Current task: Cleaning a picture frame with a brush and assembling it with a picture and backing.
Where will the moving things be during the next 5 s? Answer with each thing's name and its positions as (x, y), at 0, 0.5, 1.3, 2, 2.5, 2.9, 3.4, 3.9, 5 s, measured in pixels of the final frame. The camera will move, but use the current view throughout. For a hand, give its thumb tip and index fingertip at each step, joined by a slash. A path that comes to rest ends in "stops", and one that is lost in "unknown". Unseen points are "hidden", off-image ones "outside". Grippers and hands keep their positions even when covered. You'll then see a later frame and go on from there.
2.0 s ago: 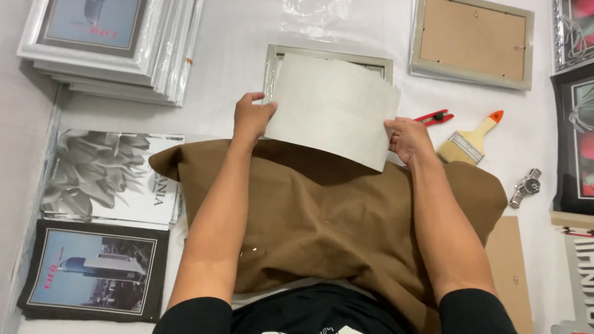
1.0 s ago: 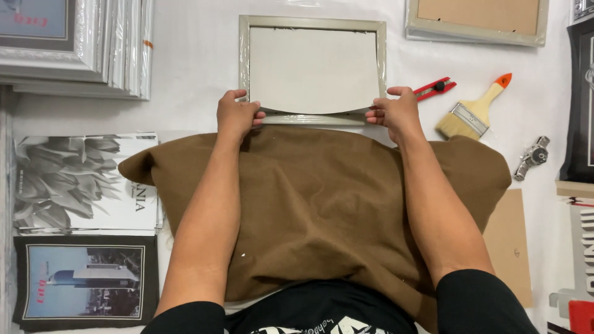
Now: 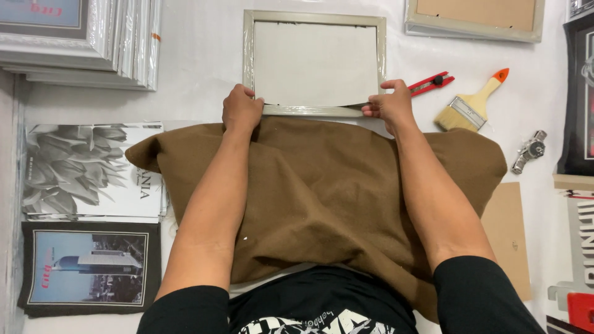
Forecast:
clear plastic sheet: outside outside outside outside (325, 2) (323, 58) (320, 63) stops
left hand: (260, 101)/(252, 98) (279, 114)/(277, 104) (283, 117)/(277, 101) (261, 21)/(239, 19) (275, 15)/(273, 22) (268, 94)/(262, 83) (291, 110)/(298, 96) (287, 106)/(297, 94) (305, 82)/(295, 57)
right hand: (373, 97)/(385, 85) (360, 113)/(353, 108) (349, 122)/(350, 105) (377, 21)/(385, 23) (377, 28)/(376, 32) (382, 89)/(386, 86) (345, 120)/(338, 93) (345, 117)/(335, 98) (342, 84)/(348, 65)

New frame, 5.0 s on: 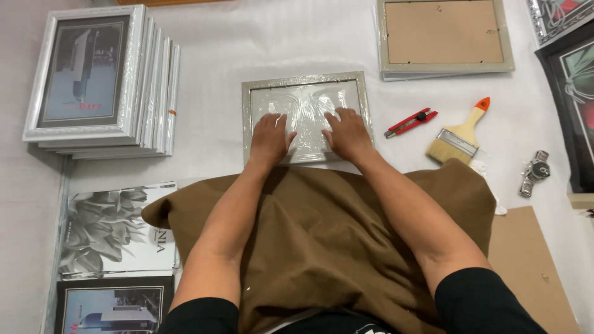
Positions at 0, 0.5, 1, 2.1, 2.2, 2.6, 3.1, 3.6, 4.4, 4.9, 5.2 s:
clear plastic sheet: (305, 117) (306, 119) (310, 111) (344, 114) stops
brown backing board: (527, 269) (527, 269) (527, 269) (475, 249) (482, 258) (539, 288) (490, 197) (316, 148) (358, 145) (315, 129) (286, 121)
left hand: (295, 133)/(284, 115) (302, 110)/(290, 95) (291, 142)/(275, 121) (444, 212)/(438, 196) (446, 216)/(442, 198) (498, 223)/(489, 221) (441, 180)/(435, 198) (234, 177)/(252, 163) (286, 167)/(288, 151) (238, 170)/(241, 151) (278, 140)/(303, 122)
right hand: (324, 130)/(328, 114) (303, 111)/(316, 94) (330, 145)/(342, 119) (493, 292)/(491, 307) (505, 299)/(505, 309) outside (490, 211)/(538, 185) (383, 136)/(401, 103) (369, 135)/(397, 106) (393, 113)/(387, 121) (363, 129)/(359, 137)

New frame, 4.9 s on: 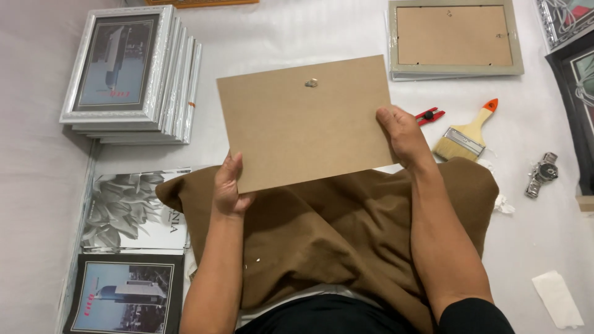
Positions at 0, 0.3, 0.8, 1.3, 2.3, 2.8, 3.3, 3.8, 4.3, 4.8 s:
brown backing board: (309, 123) (282, 117) (351, 149) (312, 137) (313, 102) (354, 97) (310, 115) (309, 113) (310, 114) (314, 117)
left hand: (234, 159)/(239, 142) (272, 131)/(296, 115) (269, 125)/(287, 122) (225, 136)/(244, 119) (262, 118)/(261, 113) (332, 173)/(322, 139) (333, 172)/(318, 152) (330, 170)/(315, 160) (310, 161)/(308, 146) (297, 149)/(289, 145)
right hand: (381, 107)/(377, 116) (352, 121)/(349, 130) (281, 146)/(285, 110) (377, 112)/(380, 114) (349, 154)/(349, 116) (381, 125)/(367, 113) (321, 128)/(309, 121) (325, 137)/(309, 125) (319, 148)/(313, 127) (341, 129)/(345, 121)

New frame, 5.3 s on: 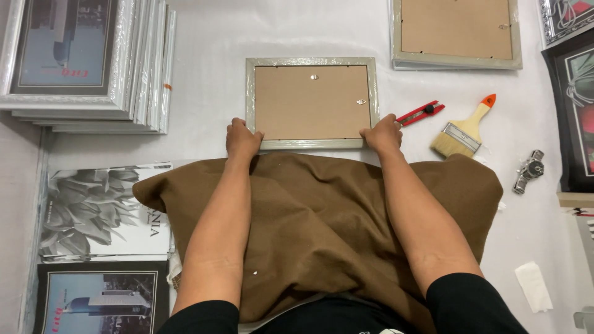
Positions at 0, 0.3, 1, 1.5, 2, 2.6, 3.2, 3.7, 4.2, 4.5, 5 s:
left hand: (261, 135)/(244, 127) (260, 135)/(243, 129) (277, 136)/(274, 136) (281, 145)/(276, 146) (281, 147)/(277, 149) (277, 80)/(275, 78) (278, 80)/(277, 79) (273, 127)/(264, 115) (270, 131)/(247, 110) (270, 133)/(249, 112) (273, 133)/(261, 119)
right hand: (362, 131)/(388, 123) (363, 134)/(390, 126) (346, 139)/(346, 139) (346, 144)/(347, 145) (345, 145)/(348, 146) (345, 79)/(344, 76) (347, 78)/(348, 77) (341, 125)/(344, 111) (350, 127)/(364, 112) (350, 126)/(363, 112) (338, 130)/(354, 116)

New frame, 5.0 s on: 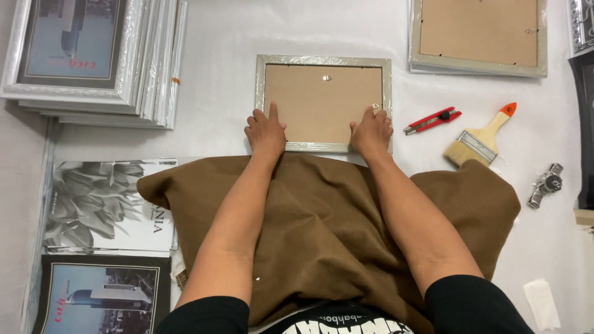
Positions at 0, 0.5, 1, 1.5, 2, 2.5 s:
left hand: (284, 124)/(272, 107) (264, 102)/(260, 106) (294, 106)/(298, 103) (286, 72)/(288, 59) (285, 61)/(284, 59) (299, 106)/(297, 88)
right hand: (353, 124)/(371, 111) (384, 110)/(383, 111) (347, 106)/(349, 106) (362, 75)/(363, 64) (354, 134)/(352, 137) (357, 128)/(359, 126)

